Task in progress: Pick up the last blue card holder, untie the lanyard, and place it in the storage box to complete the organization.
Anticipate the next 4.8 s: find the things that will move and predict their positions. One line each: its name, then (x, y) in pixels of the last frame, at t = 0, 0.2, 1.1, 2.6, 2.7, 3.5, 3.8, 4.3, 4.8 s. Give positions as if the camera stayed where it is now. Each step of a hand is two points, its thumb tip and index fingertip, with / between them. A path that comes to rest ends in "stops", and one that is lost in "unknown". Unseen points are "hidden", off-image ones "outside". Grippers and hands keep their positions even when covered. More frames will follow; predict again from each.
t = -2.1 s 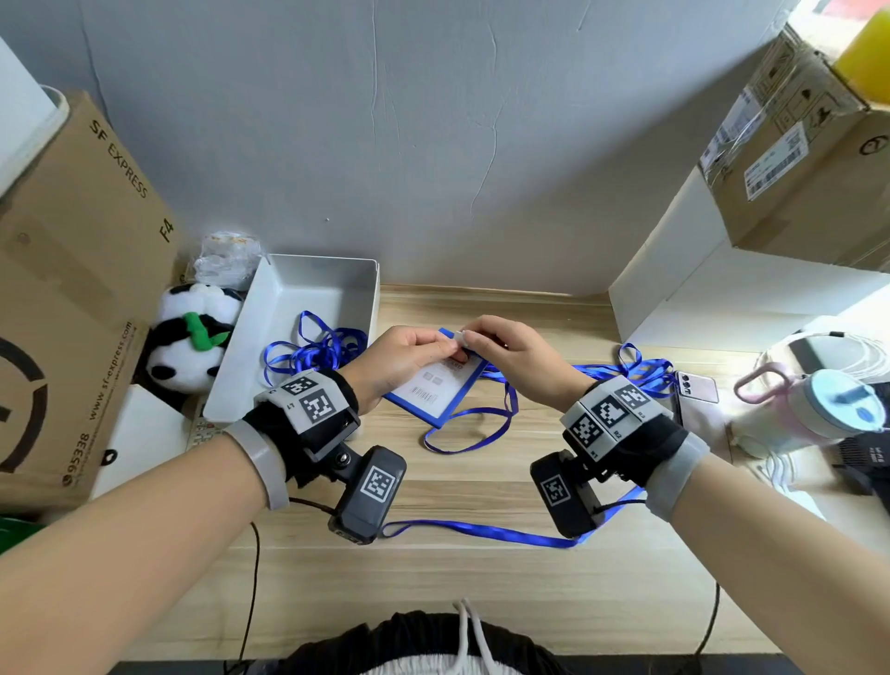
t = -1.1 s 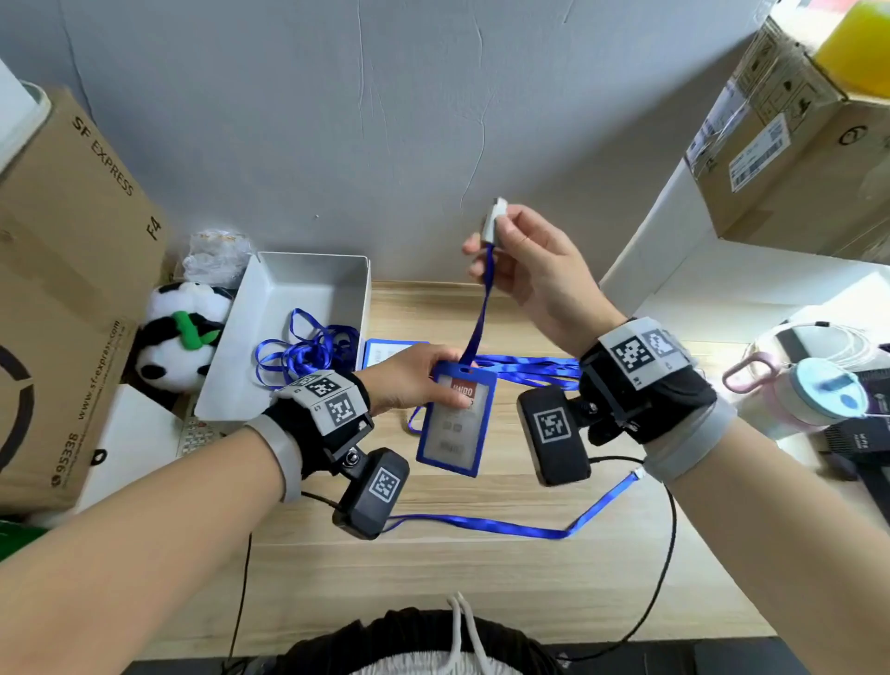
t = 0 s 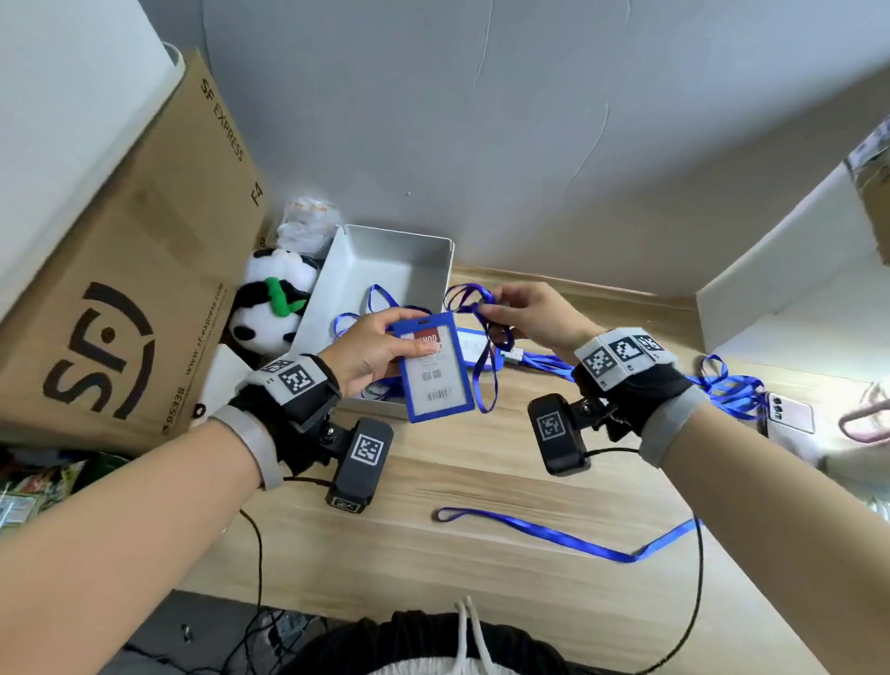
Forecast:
blue card holder: (432, 367) (399, 370) (382, 358) (534, 475) (530, 467) (536, 436) (543, 422) (525, 420) (534, 424)
blue lanyard with white clip: (484, 341) (452, 251) hidden hidden hidden hidden hidden hidden hidden
blue lanyard with white clip: (573, 543) (573, 543) (573, 543) (585, 572) (581, 558) (558, 493) (558, 490) (556, 483) (561, 479)
left hand: (435, 346)/(436, 320) (403, 350)/(396, 330) (380, 324)/(388, 330) (539, 455)/(538, 437) (531, 453)/(542, 427) (558, 381)/(564, 399) (557, 371)/(556, 395) (546, 369)/(529, 398) (540, 364)/(547, 399)
right hand: (481, 311)/(482, 317) (447, 263)/(443, 267) (460, 325)/(446, 331) (647, 502)/(649, 512) (627, 489)/(633, 489) (560, 399)/(569, 420) (567, 389)/(570, 403) (553, 382)/(567, 398) (569, 372)/(562, 386)

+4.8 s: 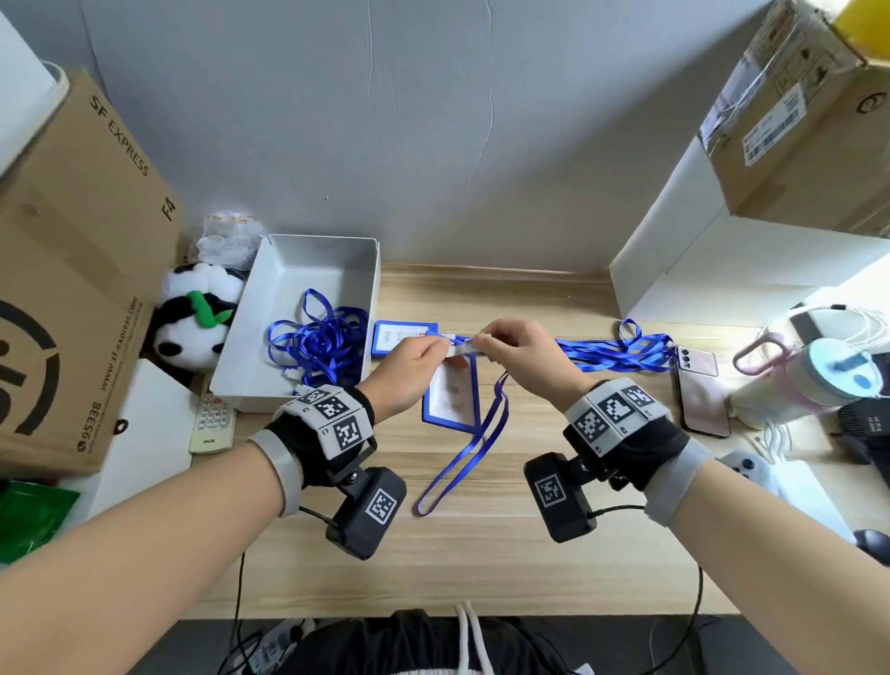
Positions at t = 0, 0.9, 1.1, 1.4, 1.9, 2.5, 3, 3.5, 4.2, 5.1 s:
blue card holder: (452, 388) (443, 374) (435, 380) (435, 382) (437, 374) (435, 373) (434, 373) (428, 368) (458, 327) (431, 299)
blue lanyard with white clip: (481, 434) (492, 421) (490, 431) (491, 432) (490, 430) (494, 427) (490, 424) (492, 413) (494, 397) (561, 391)
left hand: (449, 331)/(464, 364) (437, 350)/(444, 333) (441, 346)/(456, 338) (447, 349)/(460, 339) (452, 344)/(471, 330) (451, 341)/(470, 325) (449, 342)/(452, 329) (441, 338)/(442, 329) (433, 336)/(434, 327) (417, 303)/(419, 305)
right hand: (476, 335)/(473, 349) (487, 317)/(492, 325) (476, 346)/(481, 355) (475, 357)/(476, 367) (477, 354)/(481, 366) (478, 349)/(478, 359) (465, 357)/(475, 354) (469, 344)/(475, 356) (509, 308)/(509, 318) (536, 360)/(539, 349)

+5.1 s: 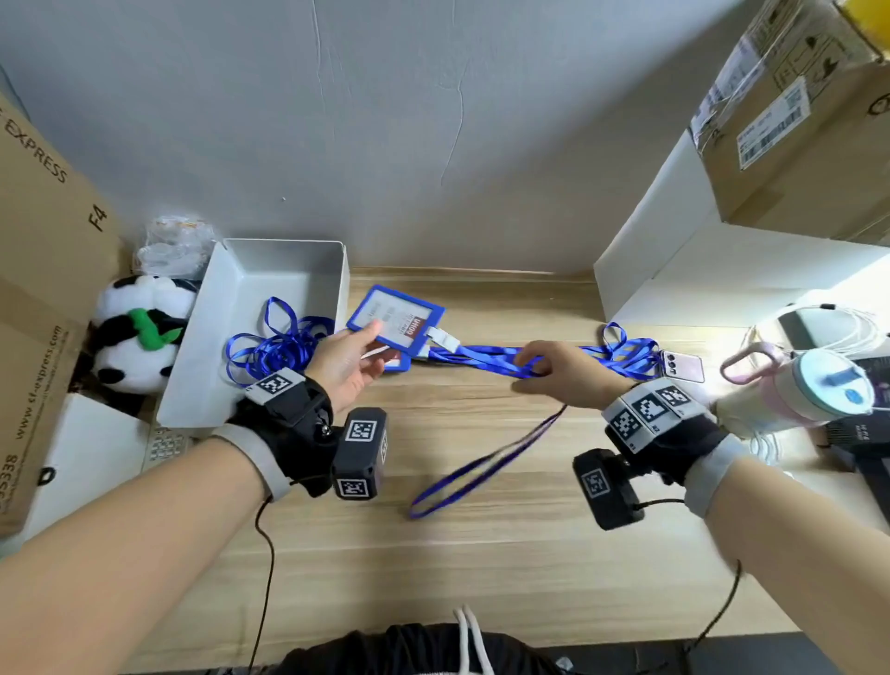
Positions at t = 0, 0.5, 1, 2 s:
blue card holder: (396, 319) (366, 340) (375, 346) (378, 344)
blue lanyard with white clip: (535, 429) (547, 326) (538, 350) (528, 360)
left hand: (381, 323)/(383, 326) (357, 358)/(359, 346) (369, 356)/(374, 355) (369, 355)/(377, 363)
right hand: (511, 384)/(515, 371) (666, 306)/(658, 309) (624, 339)/(620, 344) (612, 370)/(623, 350)

